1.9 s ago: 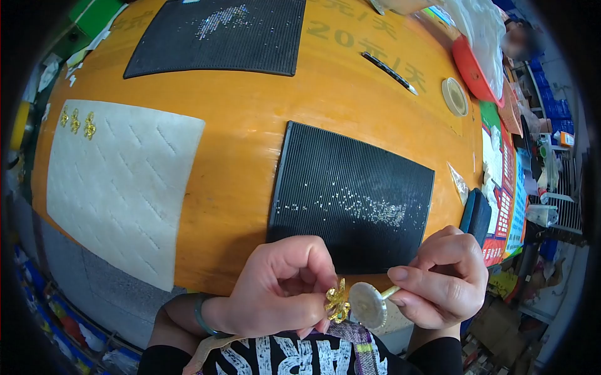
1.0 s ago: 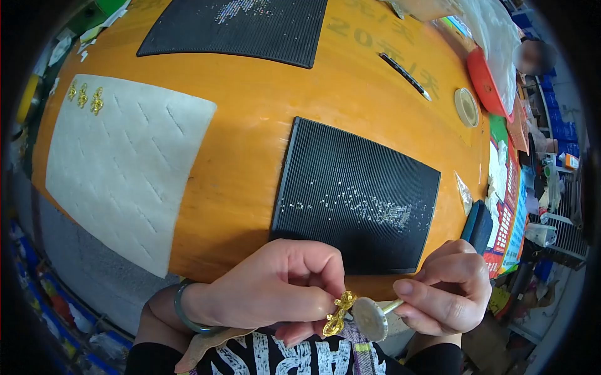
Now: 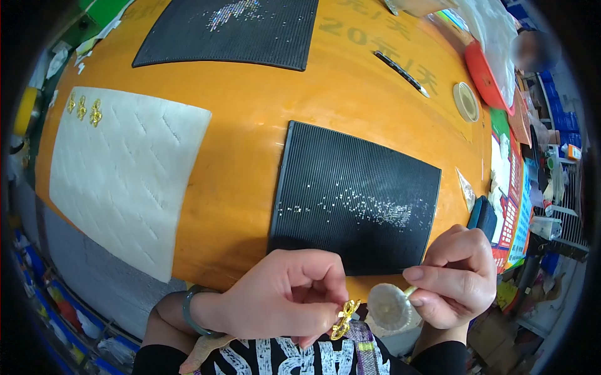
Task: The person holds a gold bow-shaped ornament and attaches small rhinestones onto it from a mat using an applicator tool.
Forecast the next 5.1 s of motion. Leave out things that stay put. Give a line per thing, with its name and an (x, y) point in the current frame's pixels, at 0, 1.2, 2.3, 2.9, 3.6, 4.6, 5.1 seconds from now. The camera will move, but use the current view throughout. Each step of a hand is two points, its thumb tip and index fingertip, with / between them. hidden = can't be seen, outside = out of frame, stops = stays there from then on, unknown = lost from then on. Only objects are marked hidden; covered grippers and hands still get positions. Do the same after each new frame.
gold bow-shaped ornament: (345, 319) (344, 318) (349, 307) stops
applicator stick with round white head: (391, 306) (376, 310) (376, 307) (379, 305) (375, 313) (376, 311) (381, 317)
left hand: (333, 314)/(337, 302) (336, 314)/(336, 303) (339, 310)/(343, 296) stops

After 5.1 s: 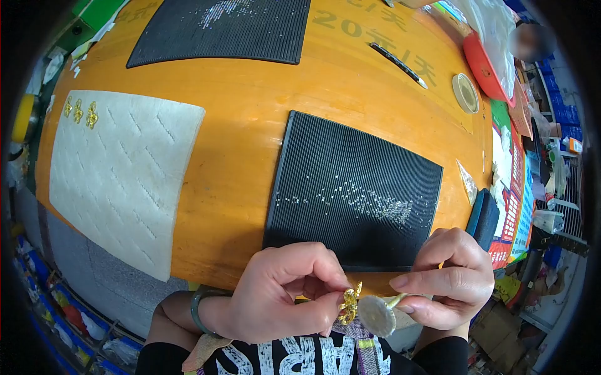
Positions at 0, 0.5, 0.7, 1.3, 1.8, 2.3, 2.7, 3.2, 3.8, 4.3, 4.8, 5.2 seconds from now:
gold bow-shaped ornament: (349, 305) (341, 295) (340, 295) (344, 295) (344, 296) (345, 298) (337, 299) (332, 299) (334, 303) (343, 302) (347, 302) (349, 303)
applicator stick with round white head: (379, 315) (385, 311) (379, 305) (378, 294) (376, 299) (433, 234) (416, 178) (422, 177) stops
small clear plastic glue cone: (468, 182) (468, 182) (468, 182) (468, 182) (468, 182) (468, 182) (468, 182) (481, 180) (384, 312) (378, 304) stops
left hand: (339, 303)/(345, 291) (330, 298)/(334, 278) (330, 299)/(325, 277) (333, 299)/(329, 277) (335, 301)/(338, 282) (332, 295)/(333, 281) (324, 294)/(333, 282) (318, 294)/(329, 278) (323, 301)/(334, 285) (331, 299)/(343, 287) (333, 300)/(347, 287) (337, 301)/(350, 289)
right hand: (393, 306)/(400, 283) (393, 303)/(404, 279) (390, 299)/(397, 275) (388, 291)/(398, 267) (390, 294)/(399, 270) (432, 237)/(443, 215) (429, 193)/(433, 181) (481, 189)/(488, 187) (395, 323)/(397, 306) (390, 316)/(401, 304) (391, 317)/(401, 305) (390, 315)/(399, 300)

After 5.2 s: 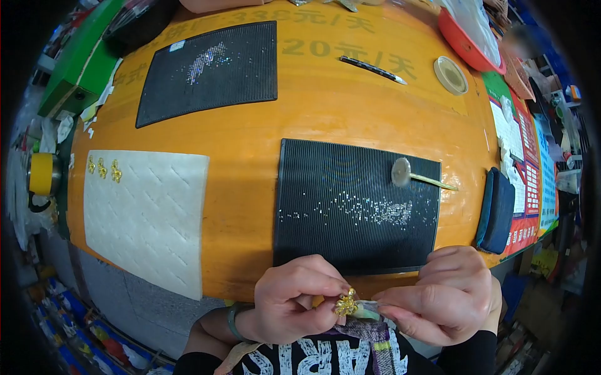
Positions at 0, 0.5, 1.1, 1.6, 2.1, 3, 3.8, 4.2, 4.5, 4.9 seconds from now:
gold bow-shaped ornament: (347, 303) (348, 303) (348, 304) (345, 303) (344, 301) (344, 307) (336, 302) (337, 300) stops
applicator stick with round white head: (409, 174) (409, 174) (409, 174) (409, 175) (397, 270) (369, 299) (376, 304) (368, 301) (371, 306) (369, 306)
small clear plastic glue cone: (368, 305) (369, 302) (399, 280) (443, 216) (466, 167) stops
left hand: (338, 302)/(344, 289) (341, 302)/(344, 288) (340, 303)/(341, 291) (335, 296)/(334, 289) (335, 303)/(338, 290) (339, 305)/(338, 292) (325, 300)/(324, 287) stops
right hand: (386, 311)/(390, 297) (386, 308)/(391, 297) (423, 283)/(425, 269) (453, 177)/(454, 153) (403, 260)/(404, 246) (385, 282)/(385, 278) (391, 289)/(389, 278) (386, 291)/(383, 280) stops

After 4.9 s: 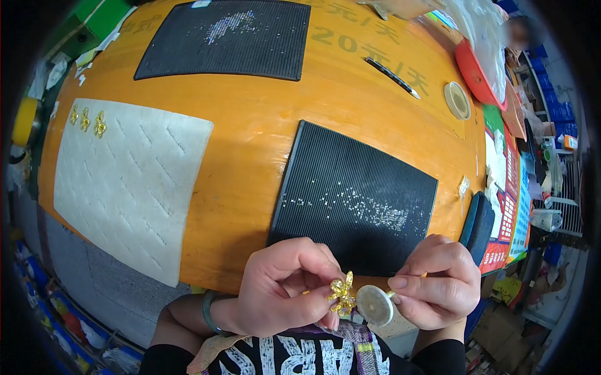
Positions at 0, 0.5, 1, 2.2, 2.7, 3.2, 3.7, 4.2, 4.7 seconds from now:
applicator stick with round white head: (377, 305) (377, 303) (376, 310) hidden (376, 299) (375, 300) (373, 305) (372, 307) (369, 315)

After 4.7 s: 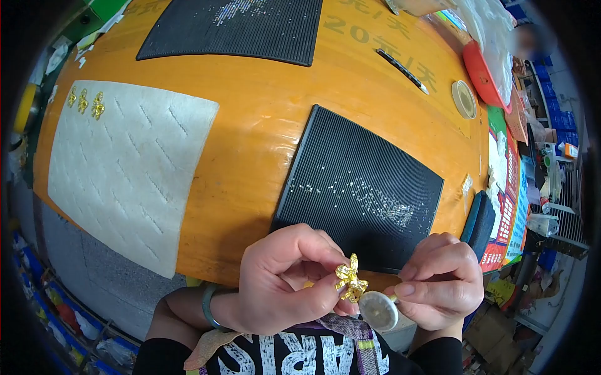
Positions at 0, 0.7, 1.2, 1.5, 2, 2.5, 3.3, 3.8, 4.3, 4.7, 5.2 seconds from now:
gold bow-shaped ornament: (354, 283) (357, 288) (360, 288) (360, 287) (363, 284) (354, 295) (340, 310) (338, 309) (338, 309) (339, 309) (355, 293)
applicator stick with round white head: (379, 310) (381, 308) (380, 306) (385, 303) (381, 307) (378, 314) (421, 229) (417, 224) (419, 226) (419, 215) (410, 297)
right hand: (386, 297)/(400, 291) (389, 295)/(400, 288) (387, 296)/(397, 288) (388, 295)/(400, 284) (385, 298)/(397, 290) (380, 299)/(395, 296) (430, 235)/(435, 226) (428, 233)/(434, 221) (429, 232)/(435, 218) (430, 224)/(435, 214) (412, 291)/(420, 267)

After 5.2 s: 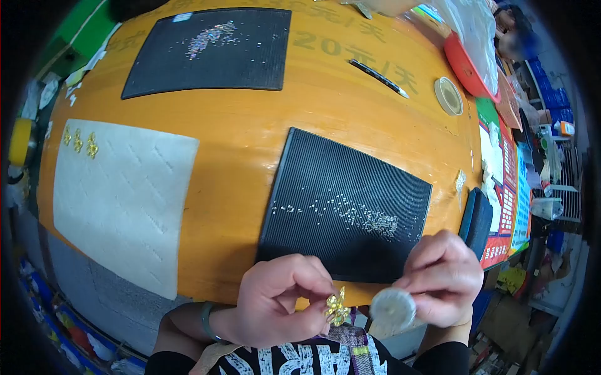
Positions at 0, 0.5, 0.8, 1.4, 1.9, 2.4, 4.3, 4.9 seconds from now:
gold bow-shaped ornament: (336, 307) (337, 306) (338, 302) (343, 302) (345, 302) (344, 304) (353, 366) outside
applicator stick with round white head: (393, 308) (359, 322) (355, 321) (358, 320) (360, 322) (364, 322) (425, 206) (425, 206)
left hand: (327, 312)/(330, 297) (328, 312)/(331, 295) (329, 310)/(333, 296) (336, 309)/(335, 297) (337, 308)/(335, 296) (335, 309)/(335, 296) (342, 352)/(366, 337) outside
right hand: (396, 302)/(401, 279) (373, 316)/(378, 298) (372, 314)/(376, 297) (370, 315)/(380, 300) stops

